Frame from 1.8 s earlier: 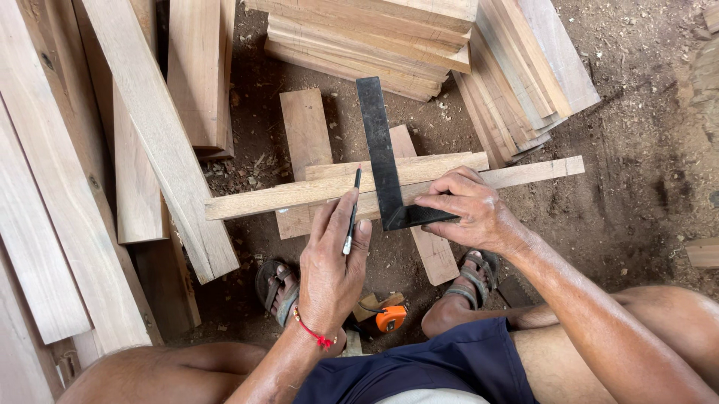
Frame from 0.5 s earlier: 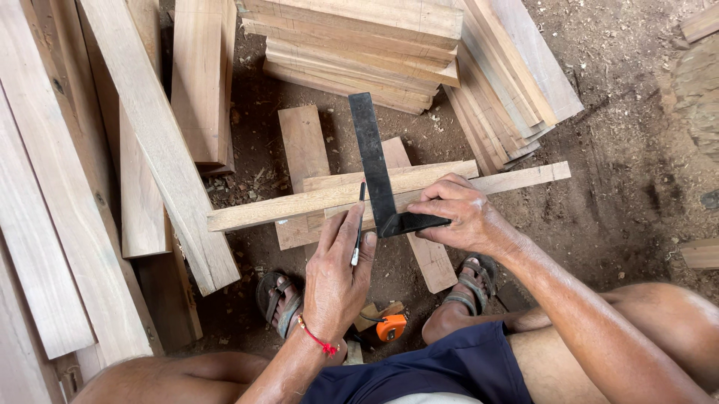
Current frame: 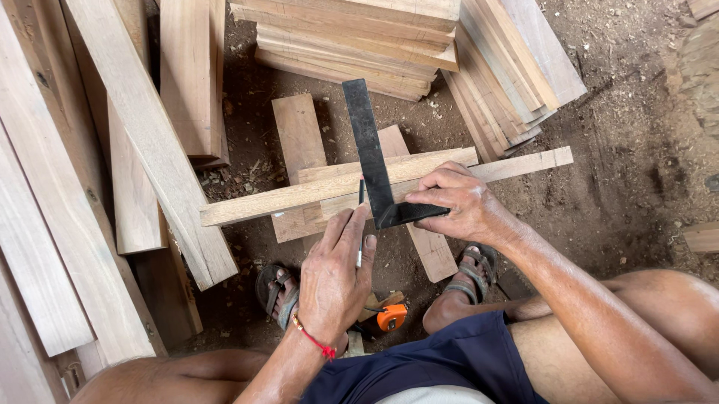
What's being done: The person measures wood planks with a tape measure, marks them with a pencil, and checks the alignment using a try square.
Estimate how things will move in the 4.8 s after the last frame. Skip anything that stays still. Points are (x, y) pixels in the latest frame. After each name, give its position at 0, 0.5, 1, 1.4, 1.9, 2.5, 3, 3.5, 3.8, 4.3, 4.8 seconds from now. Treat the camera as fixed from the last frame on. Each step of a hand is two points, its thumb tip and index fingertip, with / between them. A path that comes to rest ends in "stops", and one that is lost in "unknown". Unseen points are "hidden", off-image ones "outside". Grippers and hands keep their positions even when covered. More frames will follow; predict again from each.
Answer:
black metal try square: (372, 163) (373, 163) (372, 163) (371, 163) (367, 164) (366, 165) (366, 164) (366, 164) (366, 164) (334, 173) (333, 173)
dark pencil with white end: (361, 222) (350, 243) (363, 246) (336, 234) (336, 224) (339, 221) (343, 218) (356, 239) (333, 258) (293, 227) (304, 224)
left hand: (371, 239)/(362, 206) (357, 248)/(357, 228) (368, 258)/(366, 238) (344, 239)/(344, 217) (345, 231)/(342, 206) (348, 229)/(344, 206) (351, 228)/(346, 201) (361, 253)/(358, 227) (339, 257)/(342, 248) (302, 235)/(294, 207) (312, 230)/(306, 206)
right hand: (423, 229)/(409, 199) (423, 229)/(410, 199) (423, 230)/(411, 199) (422, 231)/(408, 199) (418, 231)/(404, 199) (418, 231)/(404, 201) (417, 231)/(403, 201) (416, 231)/(404, 200) (417, 232)/(403, 200) (385, 242)/(372, 210) (386, 243)/(370, 210)

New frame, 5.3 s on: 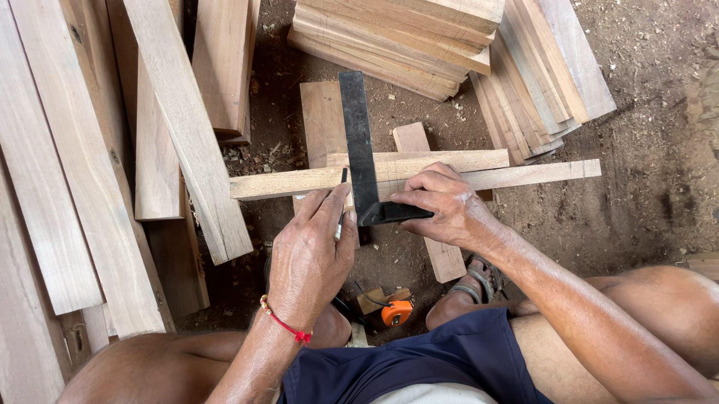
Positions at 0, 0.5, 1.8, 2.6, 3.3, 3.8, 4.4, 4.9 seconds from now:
black metal try square: (361, 158) (360, 158) (413, 171) (429, 155) (439, 154) stops
dark pencil with white end: (340, 204) (346, 205) (502, 195) (559, 196) (512, 220) (499, 221) (476, 213) (506, 246)
long narrow wood strip: (412, 180) (412, 180) (403, 192) (407, 188) stops
left hand: (349, 214)/(344, 185) (355, 219)/(348, 190) (426, 246)/(443, 185) (402, 235)/(443, 195) (420, 234)/(450, 198) (417, 233)/(451, 198) stops
right hand: (405, 234)/(395, 199) (404, 235)/(394, 199) (491, 216)/(474, 216) (541, 203)/(517, 206) (487, 206)/(486, 188) (476, 208)/(478, 188) (456, 205)/(462, 180) (479, 234)/(478, 218)

